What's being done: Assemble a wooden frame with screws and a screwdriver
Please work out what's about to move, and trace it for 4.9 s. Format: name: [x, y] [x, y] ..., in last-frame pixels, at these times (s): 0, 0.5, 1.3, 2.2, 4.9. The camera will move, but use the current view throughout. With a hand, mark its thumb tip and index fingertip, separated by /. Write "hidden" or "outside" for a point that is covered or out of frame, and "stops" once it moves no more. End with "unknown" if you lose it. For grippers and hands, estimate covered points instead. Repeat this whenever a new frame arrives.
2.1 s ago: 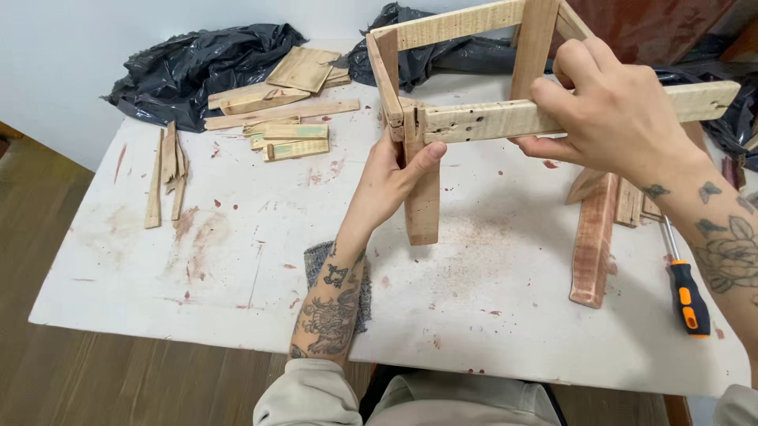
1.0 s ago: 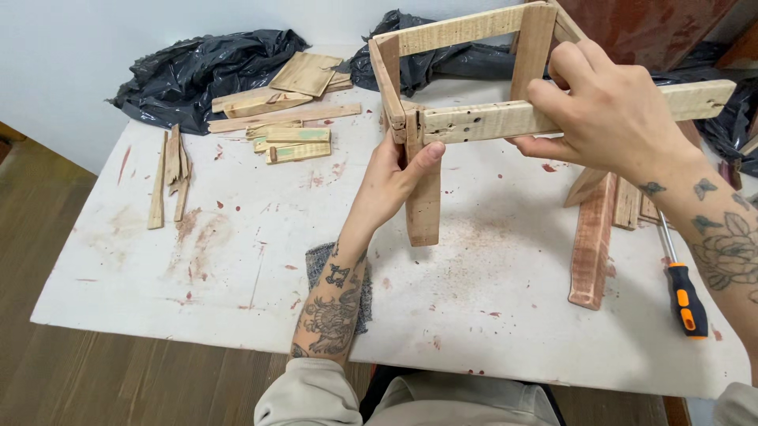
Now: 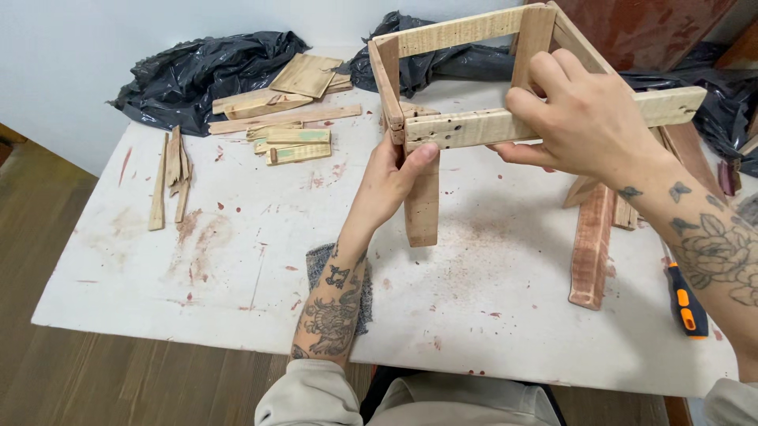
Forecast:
wooden frame with legs: [486, 99] [482, 103] [456, 125] stops
pale wooden slat with screw holes: [554, 121] [516, 131] [441, 208] [419, 235] [455, 261]
left hand: [433, 145]/[429, 123] [414, 147]/[417, 146] [338, 210]/[340, 193] [339, 220]/[350, 202] unknown
right hand: [495, 146]/[531, 105] [570, 127]/[580, 93] [544, 198]/[566, 182] [559, 231]/[614, 196] [551, 269]/[587, 260]

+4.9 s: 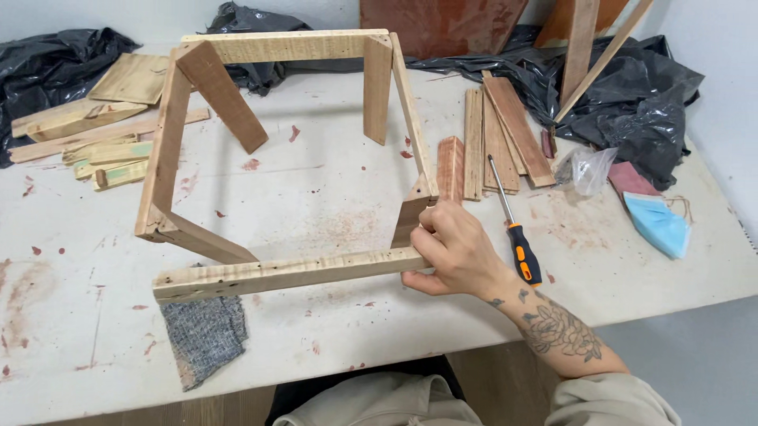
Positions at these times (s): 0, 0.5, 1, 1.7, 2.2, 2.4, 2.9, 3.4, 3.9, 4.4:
wooden frame with legs: [296, 136] [296, 136] [296, 136] [303, 135] [310, 141] [311, 143] [303, 145] stops
pale wooden slat with screw holes: [306, 273] [318, 279] [325, 270] [347, 262] [348, 243] [346, 236] [350, 249] [332, 306] [325, 295] [364, 265]
right hand: [397, 263]/[428, 247] [408, 255]/[435, 237] [416, 248]/[428, 234] [423, 251]/[421, 213] [428, 233]/[421, 201] [431, 229]/[421, 200] [436, 250]/[435, 214] [406, 307]/[396, 273] [505, 311]/[492, 306] [507, 296]/[548, 266]

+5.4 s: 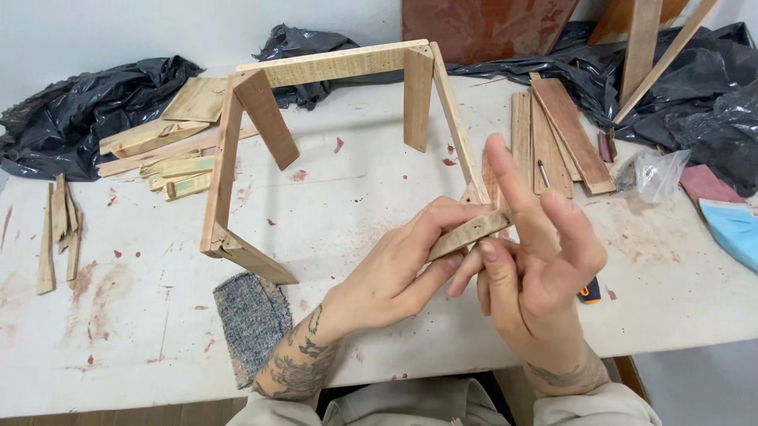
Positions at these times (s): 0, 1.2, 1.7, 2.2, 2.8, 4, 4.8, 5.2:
pale wooden slat with screw holes: [420, 266] [380, 248] [393, 233] [391, 227] [369, 211] [372, 229] [383, 231] [377, 240]
orange and black screwdriver: [568, 237] [568, 237] [568, 234] [588, 242] [600, 312] [602, 315] [571, 317] [568, 323]
small black screw: hidden [462, 263] [426, 235] [399, 198] [409, 200] [416, 216] [432, 216] [448, 226]
left hand: [449, 258]/[483, 215] [466, 265]/[426, 243] [446, 259]/[421, 222] [408, 211]/[417, 185] [402, 196]/[411, 189] [402, 213]/[414, 212] [413, 224]/[417, 182] [422, 223]/[447, 189]
right hand: [495, 244]/[530, 223] [452, 321]/[465, 187] [566, 265]/[596, 231] [602, 282]/[605, 281] [625, 341]/[628, 328] [630, 339]/[640, 339] [571, 350]/[607, 333] [585, 361]/[587, 328]

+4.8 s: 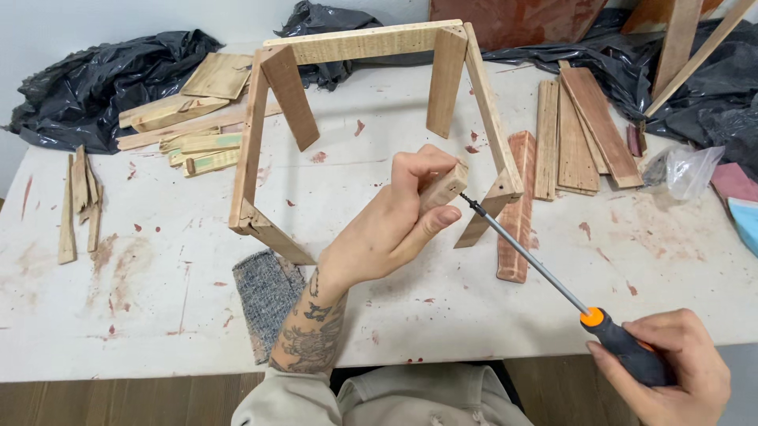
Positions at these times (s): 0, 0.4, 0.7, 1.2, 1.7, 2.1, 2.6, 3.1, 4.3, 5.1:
pale wooden slat with screw holes: [415, 213] [405, 222] [396, 224] [395, 228] [394, 228] [393, 227] [392, 230] [394, 236] [362, 164] [387, 179]
orange and black screwdriver: [586, 311] [584, 316] [569, 324] [561, 330] [556, 319] [559, 325] [554, 322] [555, 330] [620, 313] [586, 311]
small black screw: [467, 200] [480, 212] [483, 207] [490, 212] [491, 209] [492, 209] [490, 209] [497, 218] [510, 167] [504, 168]
left hand: [447, 207]/[450, 165] [453, 208]/[482, 173] [454, 207]/[478, 171] [456, 212]/[480, 175] [459, 206]/[480, 174] [463, 207]/[485, 177] [458, 208]/[480, 177] [460, 217]/[491, 185] [494, 173]/[498, 175] [494, 172]/[468, 189]
right hand: [589, 343]/[629, 327] [604, 354]/[607, 322] [560, 367]/[593, 342] [567, 371]/[582, 340] [581, 360]/[574, 333] [552, 370]/[580, 347] [568, 364]/[569, 341] [570, 366]/[553, 346] [567, 342]/[588, 356] [543, 337]/[561, 352]

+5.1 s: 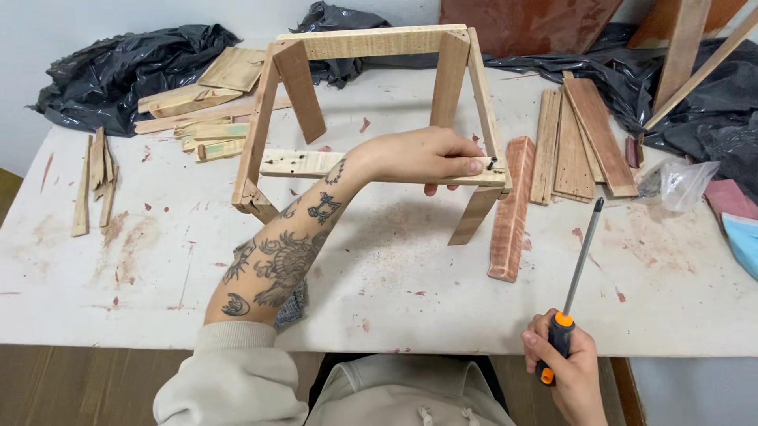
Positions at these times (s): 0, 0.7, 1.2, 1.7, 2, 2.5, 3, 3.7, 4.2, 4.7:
pale wooden slat with screw holes: [381, 168] [364, 214] [381, 223] [373, 227] [371, 231] [379, 229] [406, 232] [408, 236] stops
orange and black screwdriver: [567, 308] [544, 304] [545, 303] [566, 249] [549, 255] [558, 295] [541, 312] [553, 315] [553, 316] [564, 327]
small black screw: [491, 163] [481, 221] [484, 232] [474, 234] [473, 236] [481, 239] [483, 220] [467, 206] stops
left hand: [482, 166]/[458, 182] [470, 215]/[453, 200] [470, 216]/[452, 219] [487, 245]/[441, 221] [486, 248]/[438, 222] [486, 246]/[447, 221] [420, 220]/[457, 197] [437, 220]/[447, 192] stops
right hand: [525, 332]/[542, 347] [520, 325]/[529, 339] [522, 322]/[528, 333] [521, 276]/[533, 282] [515, 279]/[523, 286] [537, 319]/[546, 309] [531, 338]/[561, 327] [552, 330]/[573, 327] [554, 333]/[575, 329] [564, 344]/[588, 335]

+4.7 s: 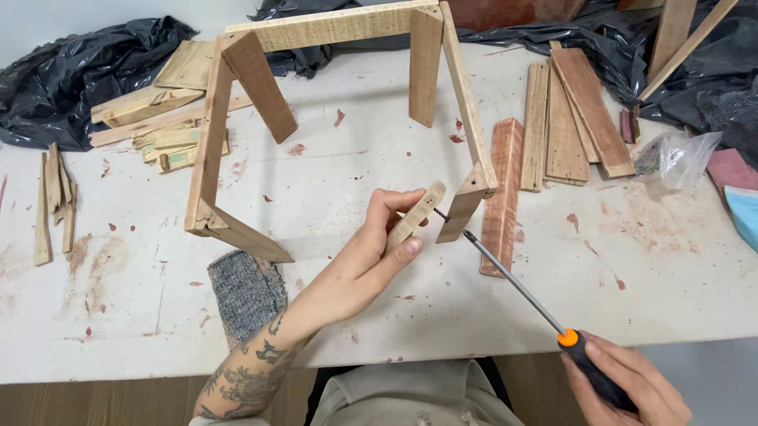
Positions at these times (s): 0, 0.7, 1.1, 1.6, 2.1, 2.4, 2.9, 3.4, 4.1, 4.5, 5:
pale wooden slat with screw holes: [381, 258] [378, 268] [377, 271] [378, 273] [379, 274] [389, 280] [396, 280] [394, 283] [383, 264] [372, 255] [362, 253]
orange and black screwdriver: [561, 331] [556, 333] [553, 333] [555, 334] [533, 343] [550, 340] [541, 353] [534, 355] [512, 345] [506, 342] [488, 342]
small black screw: [441, 214] [436, 217] [441, 225] [444, 231] [449, 241] [464, 249] [479, 253] [485, 261] [481, 251] [475, 242] [470, 242]
left hand: [415, 241]/[422, 202] [407, 243]/[419, 204] [410, 250]/[425, 213] [413, 254]/[423, 216] [421, 256]/[429, 220] [437, 264]/[447, 224] [444, 269]/[463, 229] [451, 275]/[474, 235] [417, 246]/[445, 235] [424, 240]/[446, 224] [413, 232]/[440, 221]
right hand: [562, 349]/[587, 341] [555, 350]/[582, 344] [550, 349]/[580, 347] [555, 344]/[581, 348] [547, 390]/[555, 358] [554, 370]/[573, 349] [543, 391]/[563, 375] [540, 396]/[551, 377] [514, 377]/[518, 369] [502, 372]/[518, 367] [507, 364]/[483, 356]

